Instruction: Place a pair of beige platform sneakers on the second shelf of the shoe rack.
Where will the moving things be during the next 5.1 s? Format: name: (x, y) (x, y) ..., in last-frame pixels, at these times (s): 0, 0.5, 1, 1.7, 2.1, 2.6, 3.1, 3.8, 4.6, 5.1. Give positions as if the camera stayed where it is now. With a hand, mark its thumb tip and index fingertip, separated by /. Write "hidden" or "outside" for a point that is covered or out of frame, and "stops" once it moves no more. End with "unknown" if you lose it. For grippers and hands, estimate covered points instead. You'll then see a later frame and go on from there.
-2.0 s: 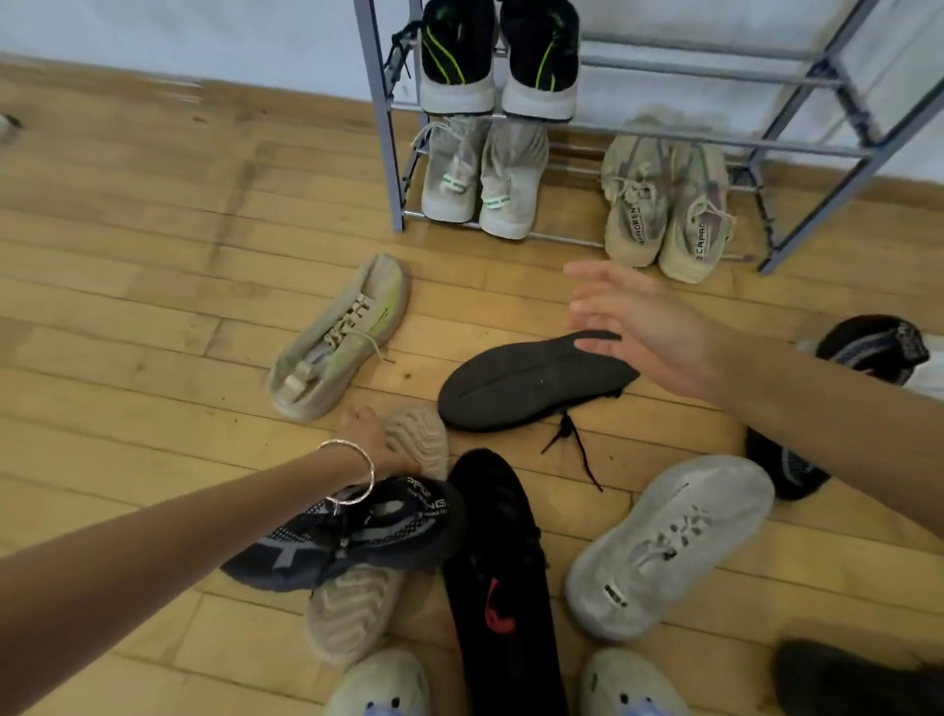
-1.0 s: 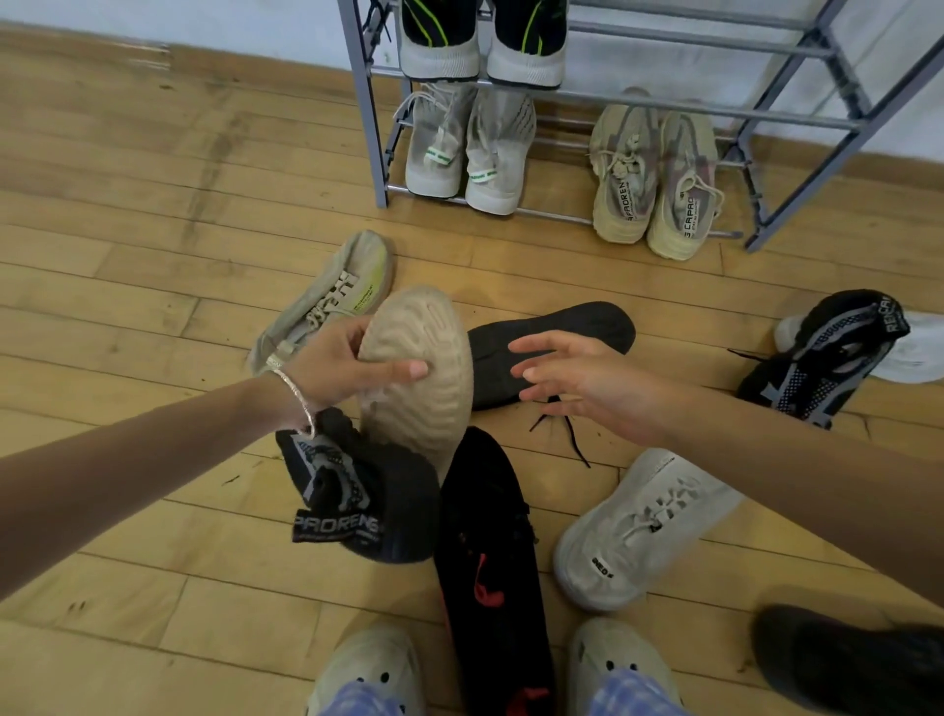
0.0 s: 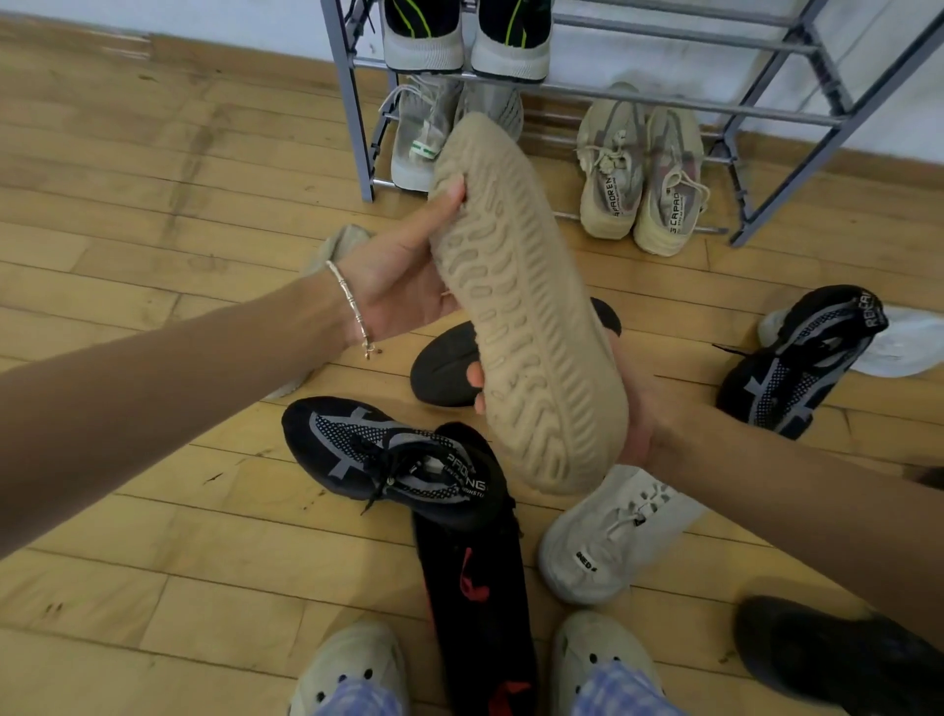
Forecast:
beige sneaker with green stripe: (524, 303) (516, 288) (419, 290) (198, 247) (271, 280) (335, 293) (357, 268) (463, 275) (705, 10) (657, 24)
beige sneaker with green stripe: (336, 254) (336, 254) (336, 254) (336, 254) (336, 254) (365, 271) (412, 217) (599, 272) (846, 14) (786, 40)
left hand: (471, 186)/(510, 219) (501, 348)/(495, 324) (397, 343)/(398, 309) (156, 259)/(176, 263) (245, 285)/(266, 298) (305, 287)/(327, 296) (330, 255)/(352, 267) (441, 278)/(481, 290) outside/(702, 5) (666, 39)/(647, 26)
right hand: (521, 344)/(465, 361) (519, 314)/(548, 279) (424, 329)/(439, 298) (417, 331)/(415, 328) (410, 332)/(412, 332) (365, 368)/(369, 361) (395, 331)/(404, 314) (548, 332)/(559, 299) (840, 43)/(837, 12) (823, 33)/(845, 22)

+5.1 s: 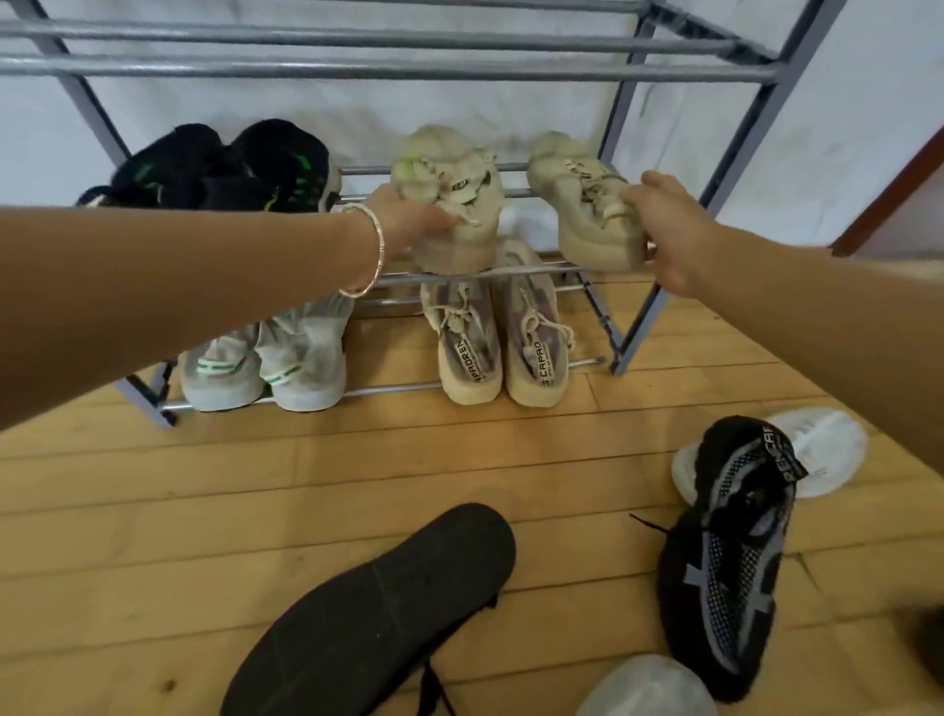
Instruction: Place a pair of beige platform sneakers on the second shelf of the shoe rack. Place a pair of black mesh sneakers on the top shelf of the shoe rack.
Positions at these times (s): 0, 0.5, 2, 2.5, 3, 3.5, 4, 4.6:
beige sneaker with green stripe: (450, 199) (440, 263) stops
beige sneaker with green stripe: (587, 201) (590, 205) (593, 268) stops
black sneaker with orange marks: (372, 620) (372, 620) (372, 620) (337, 706) (348, 681) outside outside (393, 712)
left hand: (461, 216)/(441, 202) (342, 402)/(334, 278) outside outside outside outside outside outside
right hand: (621, 188)/(639, 171) (650, 204)/(667, 159) outside (433, 659)/(378, 566) (417, 644)/(388, 566) (411, 639)/(404, 674) (393, 704)/(432, 708) (420, 682)/(463, 700)

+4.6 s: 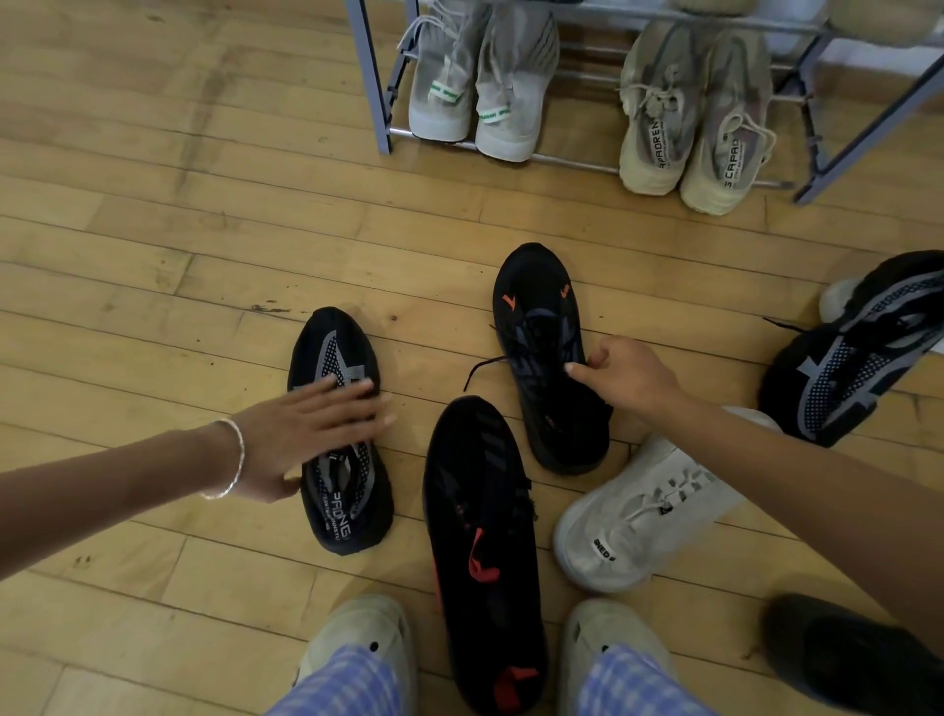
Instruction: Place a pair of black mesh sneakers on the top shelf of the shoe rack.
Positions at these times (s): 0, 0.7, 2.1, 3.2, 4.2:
black mesh sneaker with gray pattern: (341, 428) (342, 426) (420, 358) (513, 245) outside
black mesh sneaker with gray pattern: (853, 350) (853, 350) (900, 366) (661, 227) outside
black sneaker with orange marks: (550, 359) (621, 350) stops
left hand: (295, 494)/(389, 406) (362, 438)/(328, 430) (411, 402)/(403, 334) (510, 293)/(508, 213) outside
right hand: (563, 360)/(591, 380) (606, 345)/(619, 344) (908, 367)/(862, 322) (644, 244)/(617, 253) outside

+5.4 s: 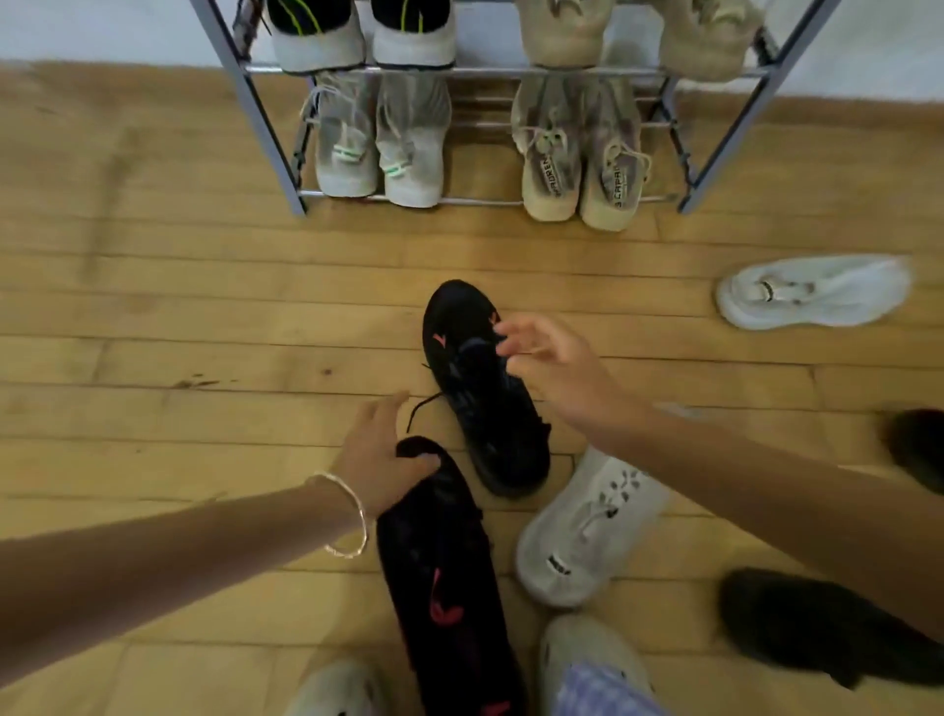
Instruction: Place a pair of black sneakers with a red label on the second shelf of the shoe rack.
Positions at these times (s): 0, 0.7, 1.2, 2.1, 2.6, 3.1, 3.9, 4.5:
black sneaker with red label: (447, 583) (449, 581) (414, 457) (430, 395) (481, 397) (522, 399) (592, 427) (595, 435)
black sneaker with red label: (917, 447) (917, 447) (917, 447) (917, 447) (917, 447) (917, 447) outside outside
left hand: (436, 460)/(411, 391) (410, 610)/(411, 609) (388, 490)/(394, 465) (370, 414)/(380, 410) unknown
right hand: (511, 359)/(490, 329) (457, 571)/(456, 540) (446, 463)/(433, 415) (573, 403)/(554, 385) (693, 441)/(678, 425) (886, 505)/(916, 481) outside (912, 461)/(898, 450)

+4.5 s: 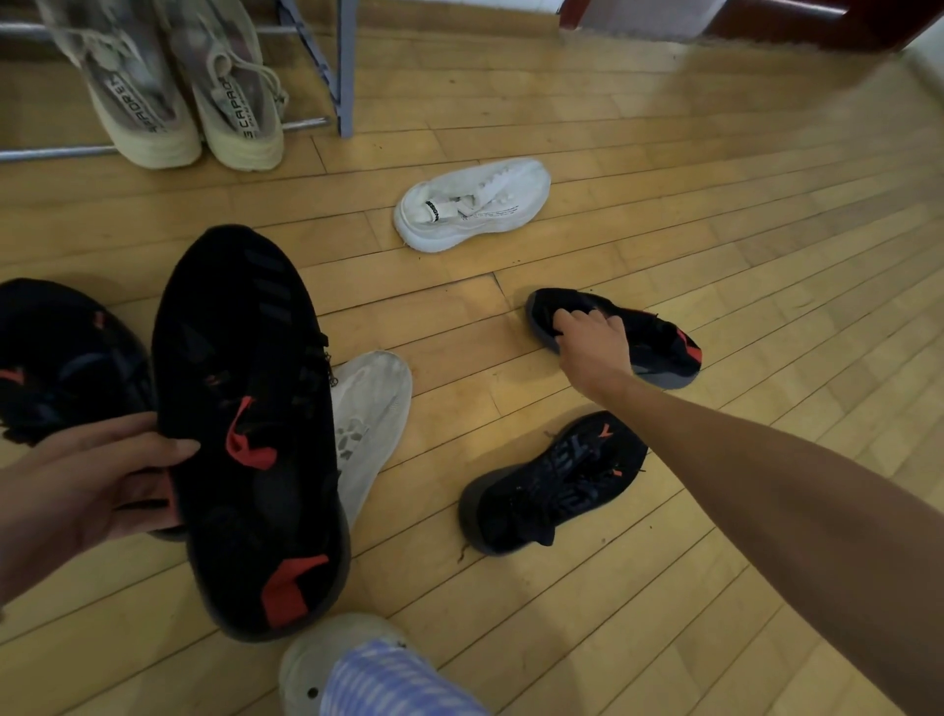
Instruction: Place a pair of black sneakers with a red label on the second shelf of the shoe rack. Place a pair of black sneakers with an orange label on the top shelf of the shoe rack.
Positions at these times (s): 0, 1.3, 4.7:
black sneaker with red label: (251, 431) (179, 464) hidden
black sneaker with red label: (617, 337) (464, 324) hidden
left hand: (197, 423)/(202, 423) (117, 507)/(166, 465) outside
right hand: (568, 334)/(560, 327) (477, 325)/(503, 319) outside

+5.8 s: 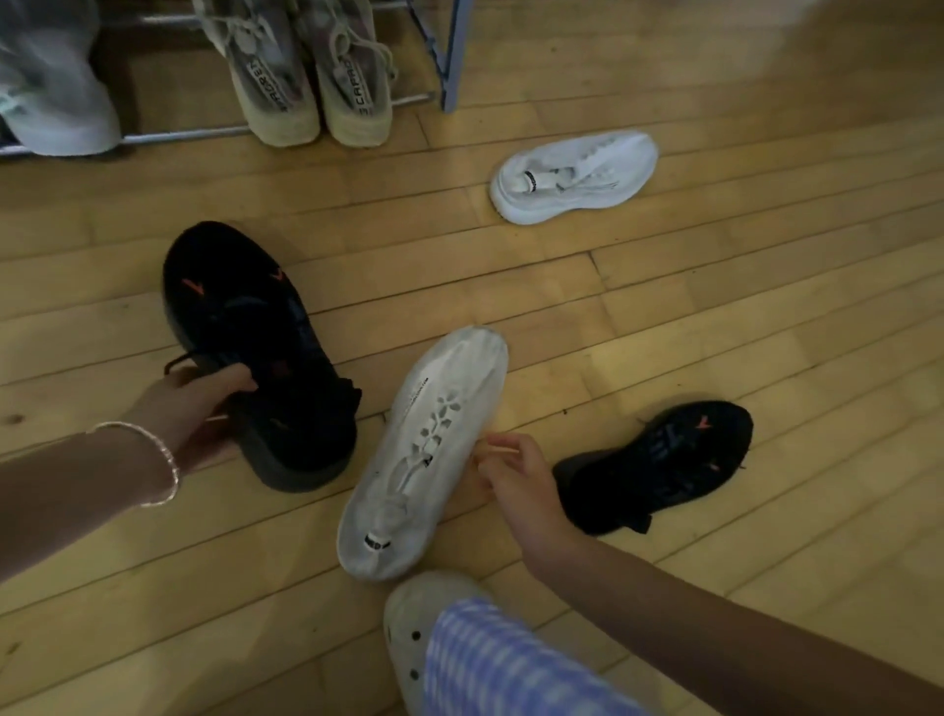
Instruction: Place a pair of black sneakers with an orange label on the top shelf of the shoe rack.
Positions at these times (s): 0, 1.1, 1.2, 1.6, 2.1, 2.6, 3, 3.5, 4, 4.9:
black sneaker with orange marks: (261, 356) (450, 352) (437, 351) (395, 319) (233, 278) hidden hidden hidden hidden hidden
black sneaker with orange marks: (653, 468) (651, 468) (652, 468) (640, 442) (412, 307) (248, 106) hidden hidden hidden hidden
left hand: (251, 378)/(255, 375) (411, 379)/(412, 334) (407, 380)/(402, 334) (361, 331)/(371, 303) (230, 313)/(242, 269) (7, 354)/outside unknown
right hand: (482, 461)/(479, 440) (607, 458)/(636, 500) (595, 463)/(619, 508) (588, 443)/(607, 458) (421, 390)/(428, 363) (330, 255)/(336, 218) unknown

